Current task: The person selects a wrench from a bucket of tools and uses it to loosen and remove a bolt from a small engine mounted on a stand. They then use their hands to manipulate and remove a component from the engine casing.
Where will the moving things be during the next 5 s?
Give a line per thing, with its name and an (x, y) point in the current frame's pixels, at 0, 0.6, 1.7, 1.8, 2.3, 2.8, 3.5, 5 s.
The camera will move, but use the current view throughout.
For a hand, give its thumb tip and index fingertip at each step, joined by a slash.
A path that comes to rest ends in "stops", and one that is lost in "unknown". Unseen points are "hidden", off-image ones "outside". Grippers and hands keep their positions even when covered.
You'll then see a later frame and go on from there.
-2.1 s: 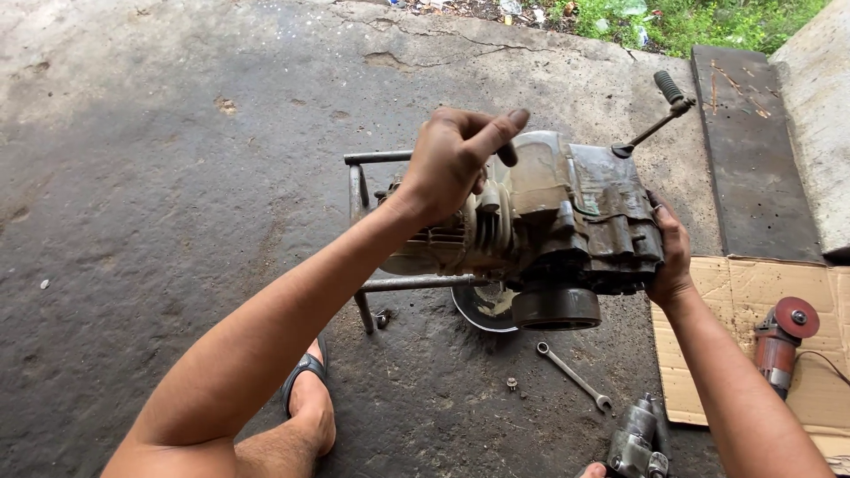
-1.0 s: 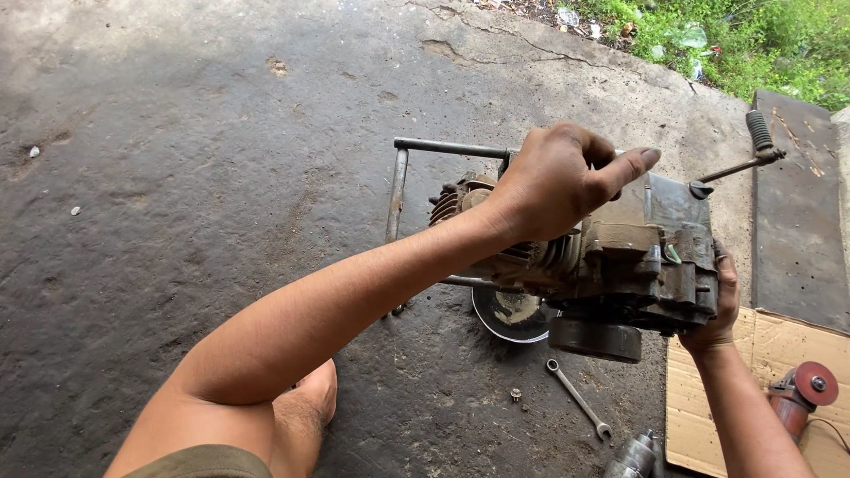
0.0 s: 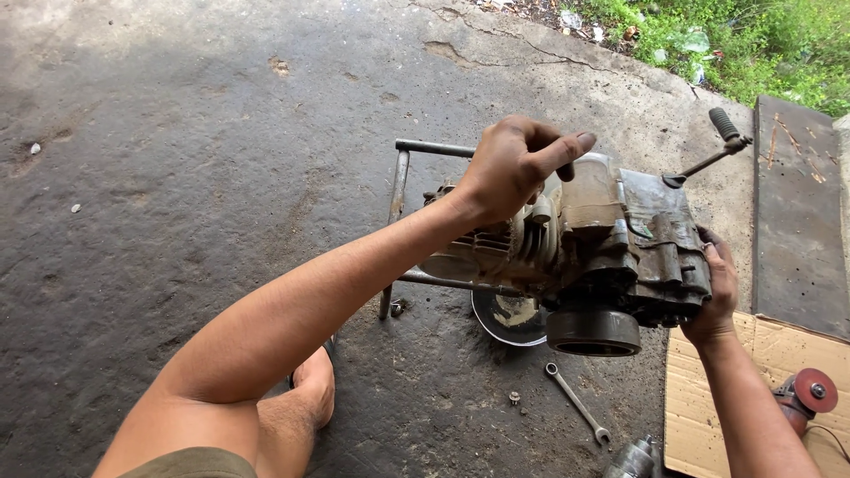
small motorcycle engine: (584, 248) (572, 251) (576, 251) (576, 251) (572, 249) stops
left hand: (590, 140)/(566, 179) (567, 178)/(549, 206) (561, 196)/(542, 216) (561, 198)/(542, 218) (565, 197)/(548, 218) (557, 195)/(541, 213) stops
right hand: (716, 248)/(694, 226) (699, 236)/(673, 216) (709, 238)/(681, 221) (708, 239)/(682, 221) (707, 242)/(679, 225) (709, 239)/(682, 223) (704, 240)/(676, 226) (703, 243)/(677, 225)

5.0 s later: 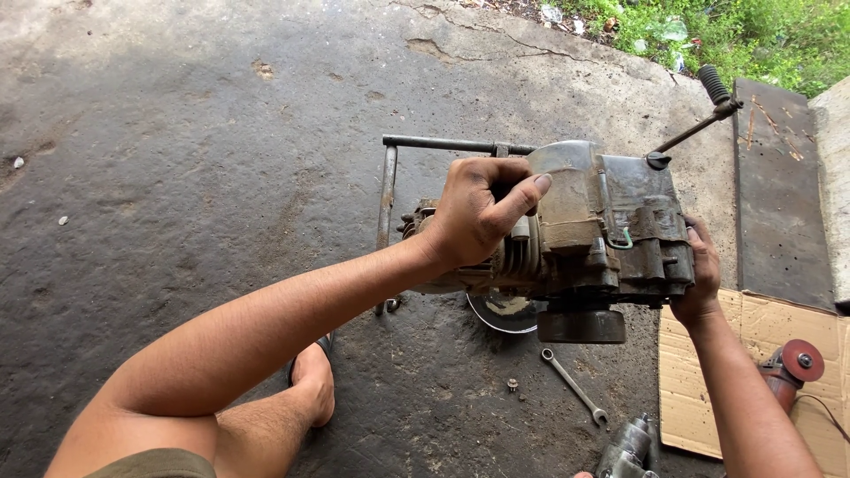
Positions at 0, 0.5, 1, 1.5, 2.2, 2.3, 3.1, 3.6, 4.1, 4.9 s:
right hand: (696, 232)/(671, 216) (677, 240)/(665, 225) (692, 232)/(664, 221) (696, 227)/(670, 212) (695, 229)/(668, 215) (695, 229)/(668, 216) (681, 236)/(664, 223) stops

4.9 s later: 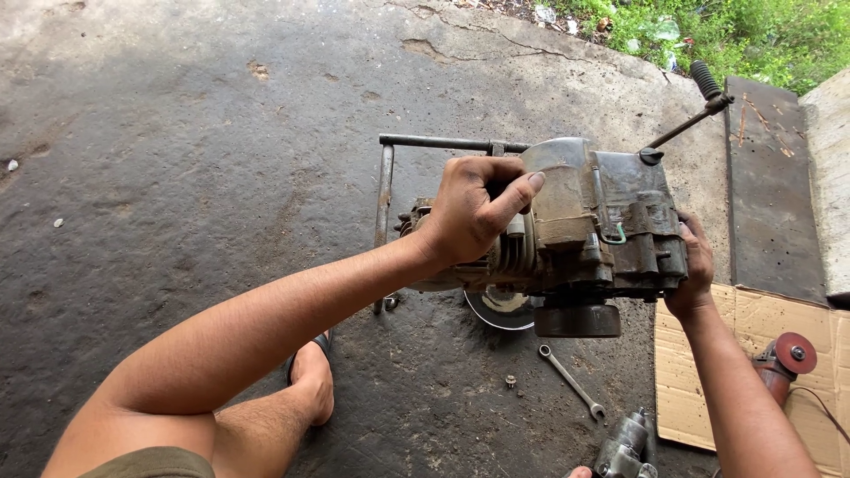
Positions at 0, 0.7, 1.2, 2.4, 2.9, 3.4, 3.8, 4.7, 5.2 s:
left hand: (537, 180)/(529, 195) (526, 184)/(508, 216) (531, 175)/(512, 208) (546, 148)/(528, 181) (546, 144)/(528, 174) (550, 146)/(530, 176) stops
right hand: (676, 230)/(660, 221) (680, 230)/(661, 212) (679, 238)/(658, 220) (674, 268)/(650, 252) (668, 272)/(645, 260) (671, 274)/(649, 262) (668, 275)/(650, 263) (654, 274)/(651, 264) (652, 273)/(654, 262)

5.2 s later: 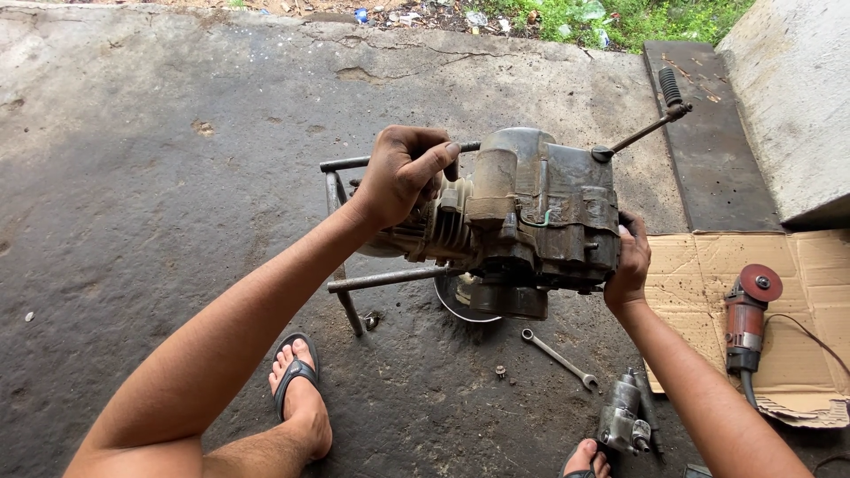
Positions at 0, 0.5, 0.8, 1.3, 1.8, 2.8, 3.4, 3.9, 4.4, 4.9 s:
left hand: (452, 146)/(448, 177) (453, 146)/(447, 175) (451, 144)/(447, 173) (451, 144)/(446, 170) (453, 145)/(450, 171) (458, 153)/(454, 175) (472, 167)/(459, 168) (472, 157)/(465, 164) (425, 110)/(433, 128) (424, 106)/(426, 124)
right hand: (609, 235)/(607, 224) (619, 232)/(608, 224) (624, 229)/(607, 223) (622, 228)/(606, 221) (621, 232)/(605, 226) (625, 228)/(612, 216) (631, 230)/(621, 215) (632, 230)/(622, 215) (617, 213)/(607, 208) (614, 210)/(598, 208)

